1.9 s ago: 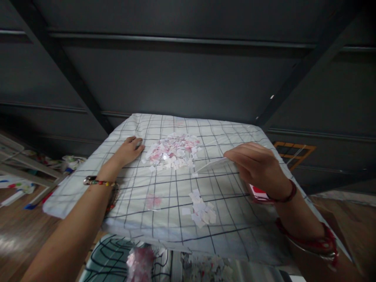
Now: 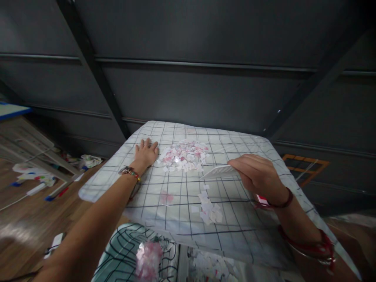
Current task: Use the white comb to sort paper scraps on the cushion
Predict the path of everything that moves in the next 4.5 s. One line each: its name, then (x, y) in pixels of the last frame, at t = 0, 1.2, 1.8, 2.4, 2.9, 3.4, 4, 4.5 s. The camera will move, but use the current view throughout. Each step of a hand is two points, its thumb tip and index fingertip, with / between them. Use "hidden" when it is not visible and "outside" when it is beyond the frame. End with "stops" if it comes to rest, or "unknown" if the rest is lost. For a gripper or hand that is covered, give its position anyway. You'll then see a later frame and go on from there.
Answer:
white comb: (220, 171) (218, 174) (219, 166) (208, 165) (210, 164) (206, 165) stops
left hand: (157, 148)/(157, 143) (152, 157)/(154, 150) stops
right hand: (242, 166)/(227, 169) (239, 169)/(227, 172) (238, 166)/(226, 168) (229, 165)/(216, 169) (229, 167)/(214, 168) (229, 166)/(212, 168) stops

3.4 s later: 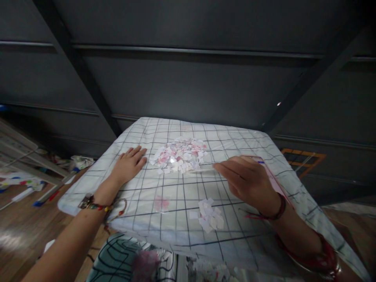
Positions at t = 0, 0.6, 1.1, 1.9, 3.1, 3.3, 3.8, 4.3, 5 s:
right hand: (231, 168)/(212, 171) (232, 165)/(213, 170) (230, 166)/(213, 170) (232, 166)/(218, 170) (233, 166)/(216, 167) (233, 166)/(216, 168) (233, 169)/(216, 169) (232, 170)/(215, 174) (224, 171)/(209, 173)

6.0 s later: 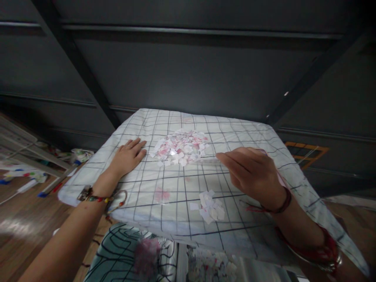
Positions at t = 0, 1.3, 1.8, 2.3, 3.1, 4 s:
white comb: (207, 159) (209, 162) (210, 166) (208, 169) (203, 170) (211, 167)
small white paper scrap: (183, 162) (185, 169) (184, 170) (182, 172) (183, 179) (189, 173)
right hand: (231, 158)/(215, 160) (233, 161)/(217, 163) (232, 163)/(219, 166) (230, 166)/(216, 172) (227, 166)/(213, 171) (232, 164)/(218, 168)

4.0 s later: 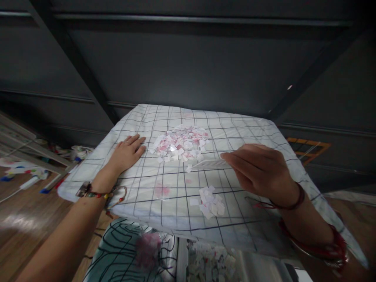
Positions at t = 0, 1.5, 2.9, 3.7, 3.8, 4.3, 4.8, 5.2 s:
white comb: (211, 163) (214, 161) (209, 167) (223, 167) (222, 168) (227, 164) (224, 168) (229, 169)
small white paper scrap: (189, 169) (193, 168) (189, 173) (195, 180) (195, 180) (199, 175) stops
right hand: (233, 159)/(219, 164) (233, 157)/(220, 159) (229, 162)/(218, 166) (241, 160)/(233, 163) (240, 161)/(233, 163) (243, 157)/(236, 159) (242, 161)/(235, 165) (244, 160)/(239, 165)

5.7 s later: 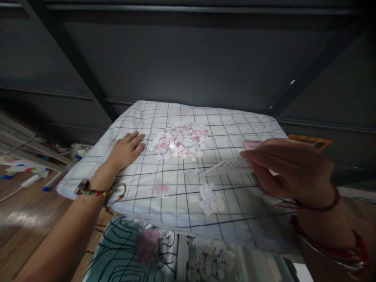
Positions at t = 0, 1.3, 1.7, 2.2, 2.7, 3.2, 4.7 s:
white comb: (229, 166) (218, 151) (216, 163) (218, 166) (210, 172) (210, 178) (203, 170)
small white paper scrap: (196, 172) (196, 172) (196, 178) (196, 187) stops
right hand: (246, 158)/(239, 163) (245, 149)/(230, 154) (240, 155)/(228, 163) (241, 157)/(230, 165) (231, 164)/(220, 171) (227, 171)/(215, 178) (224, 164)/(212, 170)

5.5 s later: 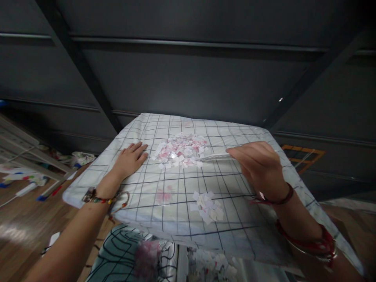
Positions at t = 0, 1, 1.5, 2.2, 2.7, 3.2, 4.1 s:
white comb: (216, 157) (222, 162) (227, 157) (230, 161) (225, 163) (224, 159) (226, 158)
small white paper scrap: (199, 164) (202, 171) (203, 170) (203, 169) (203, 175) (203, 179) (203, 179)
right hand: (238, 153)/(224, 156) (246, 156)/(232, 161) (250, 153)/(235, 159) (254, 154)/(239, 159) (248, 157)/(230, 162) (247, 155)/(232, 160) (247, 152)/(236, 158)

